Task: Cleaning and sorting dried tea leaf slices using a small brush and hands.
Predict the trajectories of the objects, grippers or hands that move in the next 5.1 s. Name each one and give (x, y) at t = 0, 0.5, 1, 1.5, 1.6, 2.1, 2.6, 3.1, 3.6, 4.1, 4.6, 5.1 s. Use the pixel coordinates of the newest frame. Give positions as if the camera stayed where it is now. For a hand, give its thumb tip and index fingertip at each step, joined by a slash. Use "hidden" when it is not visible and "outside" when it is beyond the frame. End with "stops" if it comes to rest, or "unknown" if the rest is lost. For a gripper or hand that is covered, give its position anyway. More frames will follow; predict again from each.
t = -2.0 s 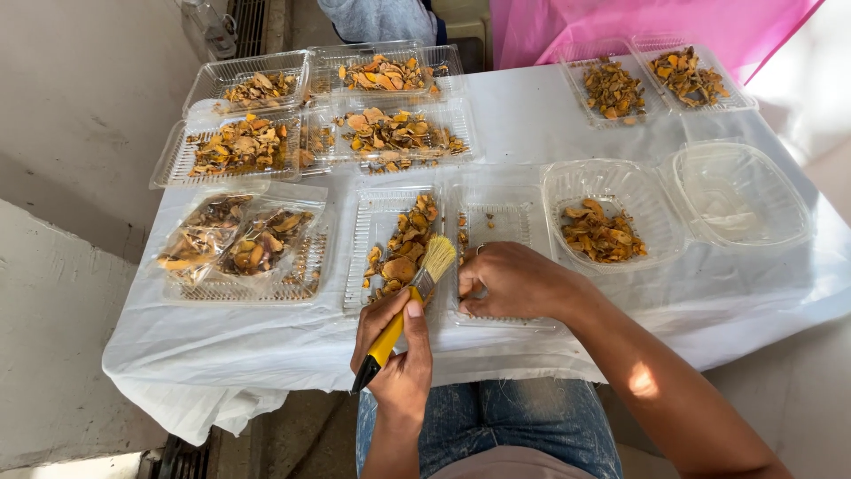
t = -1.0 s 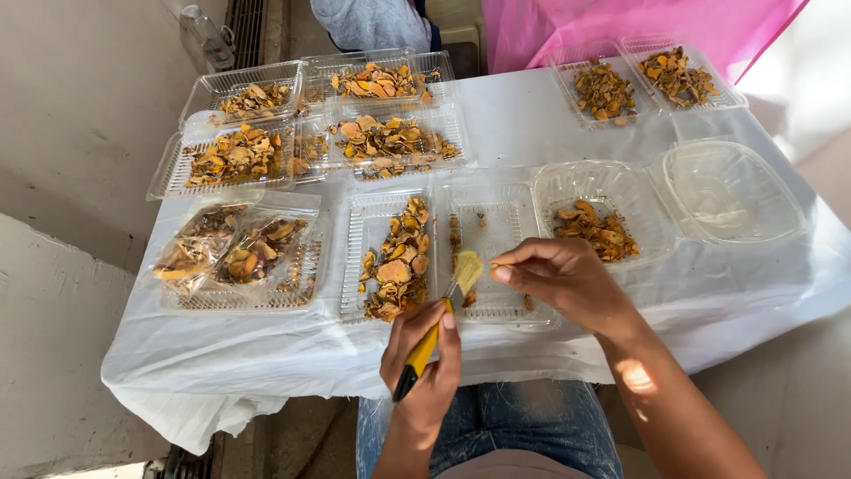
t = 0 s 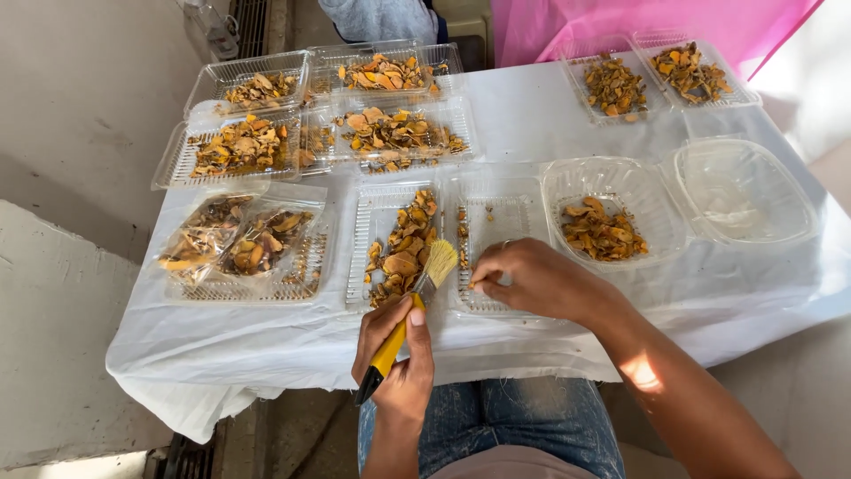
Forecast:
yellow-handled paintbrush: (407, 319) (445, 340) (414, 316) (416, 310) (415, 309) (422, 309) (428, 309) (429, 310) (429, 310) (447, 322) (428, 321) (412, 311)
small dried orange slice: (471, 286) (484, 257) (611, 230) hidden hidden hidden hidden hidden hidden hidden hidden hidden
small dried orange slice: (532, 299) (532, 299) (532, 299) (532, 299) (532, 299) (532, 299) hidden hidden hidden (497, 241) (585, 217) hidden
left hand: (418, 317)/(408, 303) (454, 345)/(442, 332) (424, 314)/(414, 300) (429, 310)/(421, 294) (429, 308)/(421, 293) (435, 306)/(429, 291) (441, 306)/(435, 292) (442, 306)/(434, 292) (441, 309)/(435, 292) (457, 330)/(450, 314) (443, 322)/(433, 305) (424, 312)/(414, 297)
right hand: (478, 290)/(474, 291) (492, 263)/(488, 252) (618, 238)/(617, 234) (493, 241)/(456, 215) (489, 255)/(451, 237) (511, 242)/(475, 212) (550, 284)/(541, 290) (530, 289)/(536, 299) (515, 289)/(516, 303) (504, 249)/(493, 246) (593, 225)/(599, 218) (477, 282)/(471, 273)

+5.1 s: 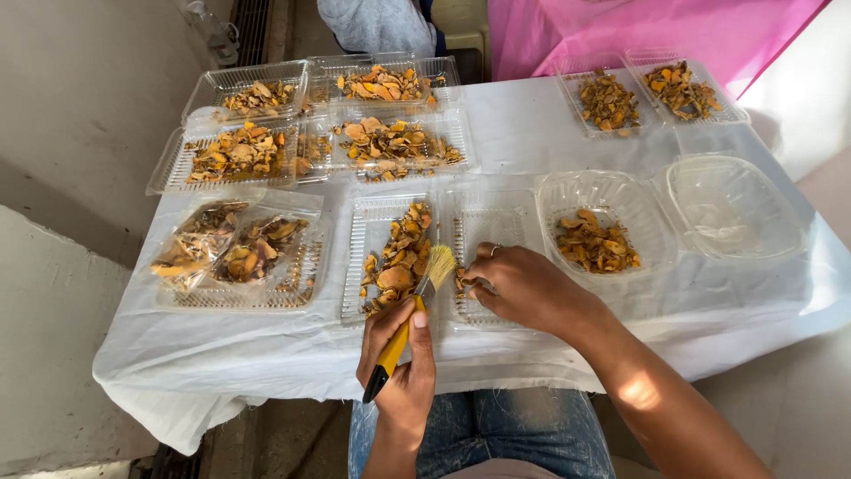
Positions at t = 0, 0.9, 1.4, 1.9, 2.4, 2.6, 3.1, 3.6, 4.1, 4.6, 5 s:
yellow-handled paintbrush: (408, 321) (434, 344) (409, 327) (403, 330) (406, 331) (401, 332) (407, 333) (444, 345) (444, 337) (413, 331) (400, 331)
small dried orange slice: (464, 279) (490, 265) (598, 256) hidden hidden hidden hidden hidden hidden hidden hidden
small dried orange slice: hidden hidden hidden hidden hidden hidden (468, 284) (495, 268) (531, 247) (580, 247) hidden
left hand: (421, 321)/(411, 306) (445, 341)/(440, 327) (422, 326)/(411, 310) (416, 331)/(406, 314) (417, 331)/(407, 315) (413, 331)/(404, 315) (417, 333)/(408, 316) (457, 347)/(446, 332) (457, 334)/(450, 325) (428, 328)/(420, 313) (416, 331)/(405, 316)
right hand: (473, 292)/(467, 283) (497, 275)/(489, 269) (603, 259)/(609, 253) (462, 286)/(462, 279) (472, 283)/(468, 288) (463, 306)/(455, 283) (471, 287)/(467, 286) (501, 276)/(489, 264) (539, 264)/(535, 253) (584, 246)/(596, 252) (461, 311)/(455, 293)

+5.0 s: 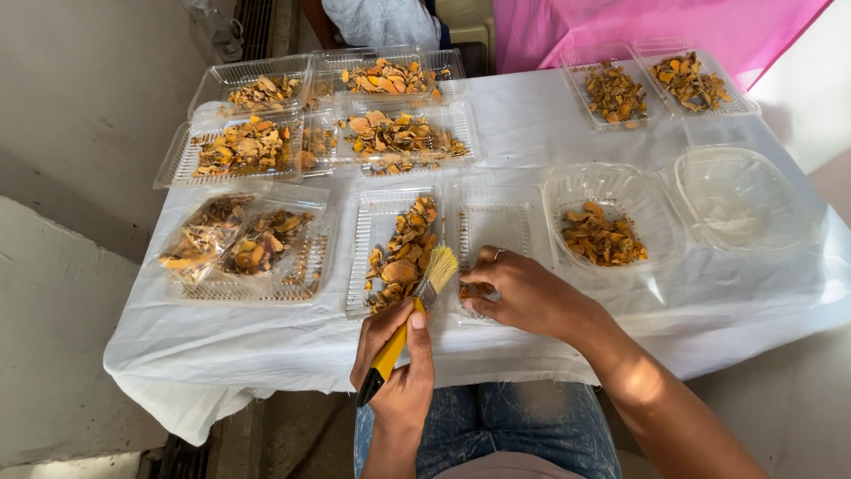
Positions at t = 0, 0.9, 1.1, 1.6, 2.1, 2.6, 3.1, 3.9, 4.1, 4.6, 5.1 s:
yellow-handled paintbrush: (406, 322) (410, 331) (464, 333) (429, 316) (440, 313) (438, 316) (439, 317) (439, 313) (435, 313) (451, 326) (458, 320)
small dried orange slice: hidden (482, 270) (505, 254) (597, 229) hidden hidden hidden hidden hidden hidden hidden
small dried orange slice: hidden hidden hidden hidden (486, 289) (486, 289) (486, 289) (484, 286) (484, 285) (518, 247) (527, 246)
left hand: (421, 322)/(410, 308) (421, 333)/(411, 318) (476, 336)/(471, 322) (440, 315)/(434, 302) (454, 313)/(444, 296) (449, 316)/(441, 300) (450, 316)/(442, 301) (450, 313)/(440, 298) (448, 313)/(438, 299) (464, 328)/(457, 315) (472, 322)/(464, 308)
right hand: (466, 303)/(460, 285) (485, 278)/(486, 279) (507, 263)/(504, 264) (609, 234)/(602, 235) (510, 264)/(495, 232) (529, 274)/(497, 257) (508, 290)/(488, 281) (484, 288)/(489, 300) (495, 291)/(492, 297) (521, 246)/(518, 240) (530, 245)/(526, 239)

